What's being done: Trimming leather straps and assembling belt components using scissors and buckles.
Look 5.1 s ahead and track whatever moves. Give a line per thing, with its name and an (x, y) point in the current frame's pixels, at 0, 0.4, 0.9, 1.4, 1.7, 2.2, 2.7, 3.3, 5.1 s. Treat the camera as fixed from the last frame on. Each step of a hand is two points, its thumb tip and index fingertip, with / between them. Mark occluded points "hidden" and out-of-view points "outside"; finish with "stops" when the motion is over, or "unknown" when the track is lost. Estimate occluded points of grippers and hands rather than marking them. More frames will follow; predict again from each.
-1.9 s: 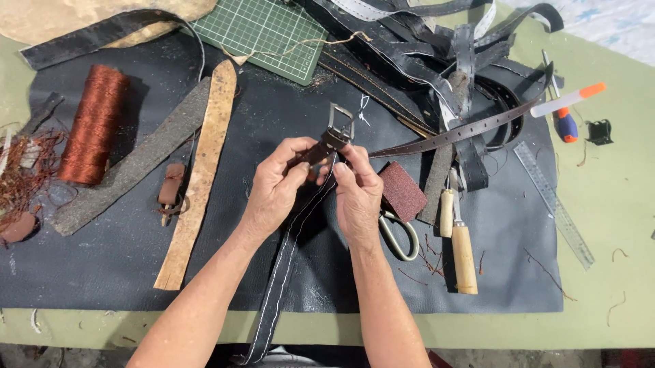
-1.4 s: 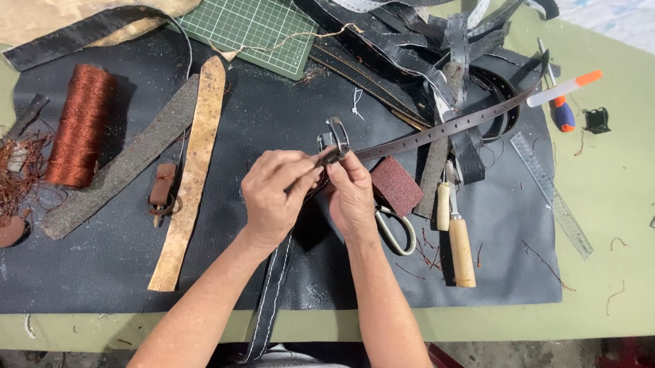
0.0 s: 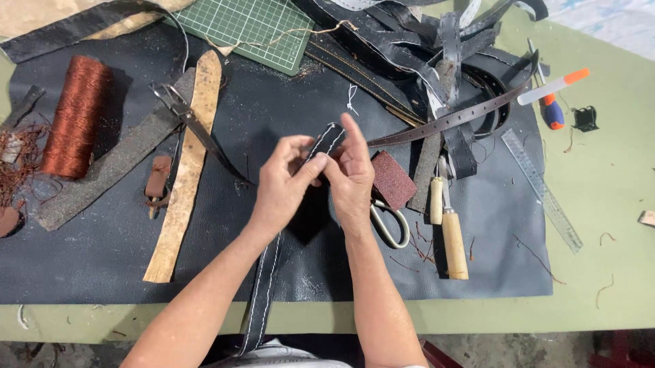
black strap with white stitching: (266, 261) (265, 244) (281, 243) (298, 232) (303, 237) (297, 237) (297, 242) (293, 232) (293, 232)
brown belt with metal buckle: (374, 143) (374, 143) (345, 155) (341, 154) (346, 154) (334, 166) stops
large metal scissors: (385, 217) (385, 217) (385, 217) (385, 217) (385, 217) (385, 217) (362, 228) (379, 255) (520, 310)
left hand: (324, 157)/(312, 140) (306, 141)/(307, 132) (292, 129)/(295, 120) (278, 121)/(286, 123) (279, 123)/(283, 117) (281, 123)/(284, 121) (305, 146)/(304, 118) (281, 211)/(291, 206) (69, 282)/(93, 258)
right hand: (315, 156)/(345, 117) (304, 159)/(331, 119) (298, 171)/(295, 156) (296, 173)/(290, 161) (307, 168)/(301, 152) (370, 238)/(383, 211) (365, 258)/(383, 224) (380, 280)/(400, 261) (501, 308)/(484, 301)

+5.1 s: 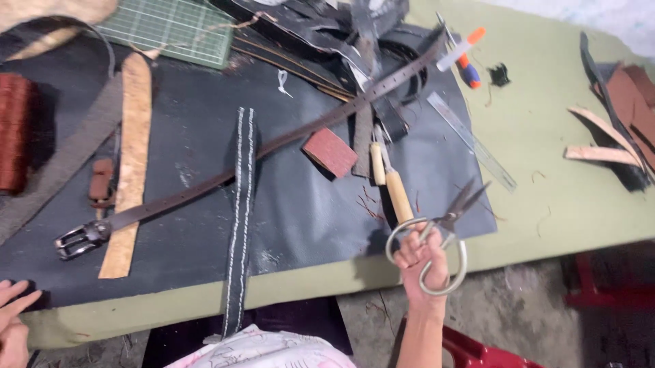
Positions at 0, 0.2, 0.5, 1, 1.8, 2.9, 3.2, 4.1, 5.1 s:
large metal scissors: (440, 227) (386, 212) (307, 167) (275, 110) (284, 111) (283, 107) (286, 111) (299, 111) (286, 124)
wide tan leather piece: (41, 20) (41, 20) (41, 20) outside (28, 15) (68, 70) stops
black stitched belt with small buckle: hidden hidden hidden (249, 9) (249, 9) (249, 9) (249, 9) (204, 11) outside
black belt with brown tab: outside outside outside outside outside outside outside outside (277, 11)
left hand: (27, 307)/(51, 279) (31, 282)/(32, 283) (74, 159)/(50, 193) outside (166, 51)/(151, 43) (116, 27)/outside (171, 4)/outside (223, 26)/(216, 32) (268, 12)/(268, 12)
right hand: (431, 234)/(419, 232) (375, 225)/(367, 217) (308, 192)/(305, 186) (292, 148)/(278, 148) (301, 149)/(289, 148) (293, 143)/(281, 143) (292, 142)/(279, 143) (292, 142)/(282, 144) (292, 139)/(272, 157)

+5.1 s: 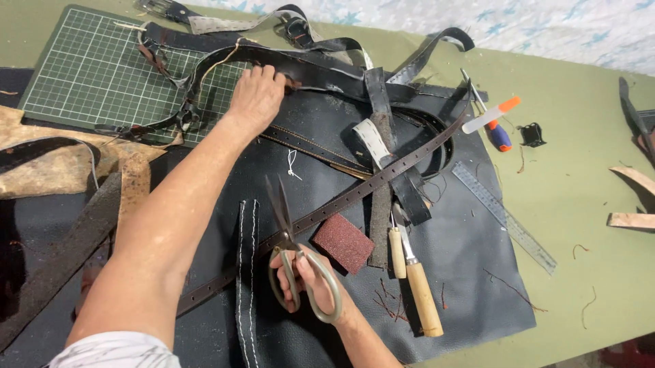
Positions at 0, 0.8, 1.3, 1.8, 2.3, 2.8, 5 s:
large metal scissors: (290, 248) (299, 248) (310, 240) (300, 245) (306, 250) (309, 245) (309, 245)
wide black belt with buckle: hidden (314, 58) (314, 58) (314, 58) (314, 58) (314, 58) outside
black belt with brown tab: (287, 82) (249, 77) stops
left hand: (276, 86)/(276, 84) (245, 87)/(239, 73) (265, 218)/(263, 196) (268, 259)/(266, 238) (271, 260)/(266, 241) (270, 261)/(263, 239) (270, 256)/(263, 236)
right hand: (298, 256)/(275, 267) (331, 278)/(278, 267) (317, 255)/(302, 243) (300, 265)/(292, 255) (298, 275)/(323, 249) (317, 112)/(317, 101) outside

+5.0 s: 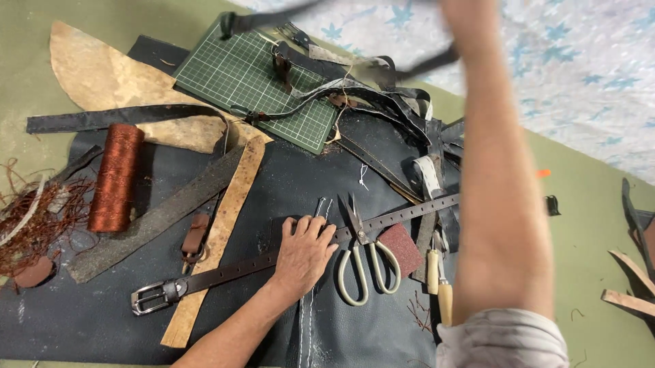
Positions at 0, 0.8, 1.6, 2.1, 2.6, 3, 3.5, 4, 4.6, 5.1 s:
large metal scissors: (362, 247) (362, 247) (362, 247) (362, 247) (362, 247) (362, 247) (363, 249) (387, 242) (353, 263) (368, 266)
short glossy black leather strap: (476, 118) (476, 118) (485, 122) (510, 128) (355, 176) (297, 176) (306, 176) (306, 181) (293, 207) (254, 205)
wide black belt with buckle: (409, 56) (384, 177) stops
left hand: (336, 246)/(334, 228) (336, 245)/(336, 225) (337, 244)/(338, 224) (343, 245)/(340, 216) (330, 257)/(334, 251) (294, 211)/(299, 212) (308, 224)/(314, 216) (327, 245)/(321, 230) (309, 223)/(311, 210) (240, 195)/(242, 188)
right hand: (422, 8)/(405, 4) (372, 162)/(373, 156) (465, 134)/(459, 139) (590, 98)/(582, 92) (424, 114)/(438, 103) (348, 281)/(370, 245) (360, 285)/(375, 242) (369, 252)/(372, 228) (345, 281)/(351, 246) (355, 285)/(360, 251)

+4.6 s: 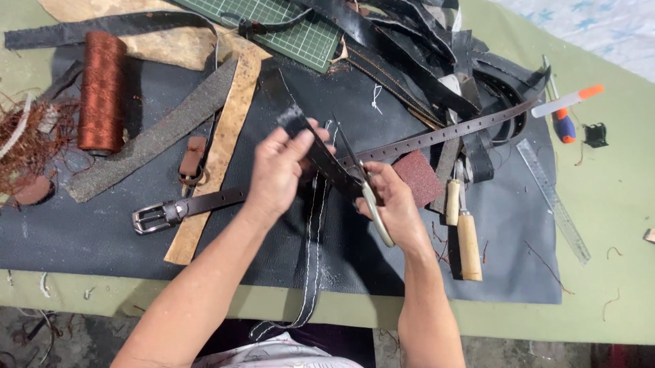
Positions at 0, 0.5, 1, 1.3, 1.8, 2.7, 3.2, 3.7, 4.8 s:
black strap with white stitching: (314, 233) (314, 233) (314, 233) (314, 233) (314, 233) (316, 238) (297, 254) (297, 258) (308, 258)
large metal scissors: (363, 186) (379, 187) (372, 185) (393, 177) (376, 171) (387, 186) stops
short glossy black leather strap: (297, 128) (257, 126) (284, 138) (282, 136) (278, 135) (226, 113) (256, 128) (274, 130) (278, 127)
left hand: (311, 134)/(314, 121) (229, 97)/(232, 90) (356, 189)/(352, 178) (346, 183)/(343, 172) (343, 184)/(339, 180) (300, 135)/(299, 137) (325, 152)/(323, 148) (332, 161)/(330, 161) (342, 169)/(345, 166)
right hand: (354, 206)/(360, 169) (365, 208)/(371, 174) (360, 205)/(366, 172) (375, 181)/(394, 160) (371, 188)/(387, 163) (334, 142)/(340, 134) (345, 167)/(350, 156) (351, 164)/(355, 160) (365, 158)/(369, 154)

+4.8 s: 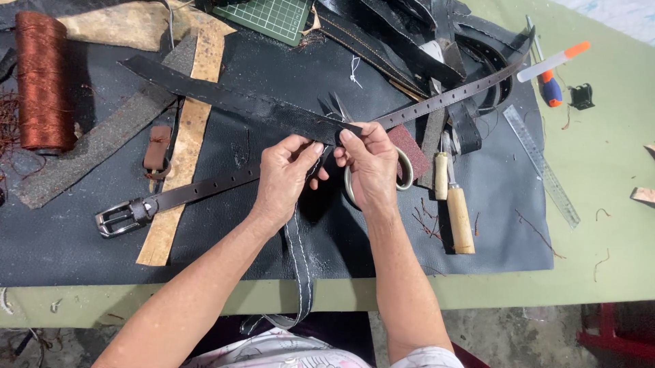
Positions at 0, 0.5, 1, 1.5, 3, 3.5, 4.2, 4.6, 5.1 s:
black strap with white stitching: (295, 243) (297, 243) (302, 236) (303, 236) (300, 257) (313, 271) (317, 244) stops
brown belt with metal buckle: (387, 121) (387, 121) (387, 121) (387, 121) (387, 121) (387, 121) (343, 142) (364, 135) (383, 130)
short glossy black leather strap: (244, 102) (243, 101) (235, 97) (239, 99) (264, 114) (273, 119) (287, 106) (262, 149) hidden
left hand: (321, 146)/(324, 143) (321, 141)/(324, 146) (321, 136)/(318, 149) (320, 136)/(314, 150) (339, 151)/(334, 150) (322, 140)/(316, 133) (342, 160)/(337, 156) (336, 152)/(331, 167) (328, 149)/(320, 145)
right hand: (345, 132)/(349, 127) (341, 134)/(343, 134) (333, 140)/(334, 139) (330, 142)/(329, 137) (357, 133)/(364, 117) (170, 235)/(160, 223) (154, 177)/(139, 164) (150, 139)/(148, 135) (126, 116)/(103, 97)

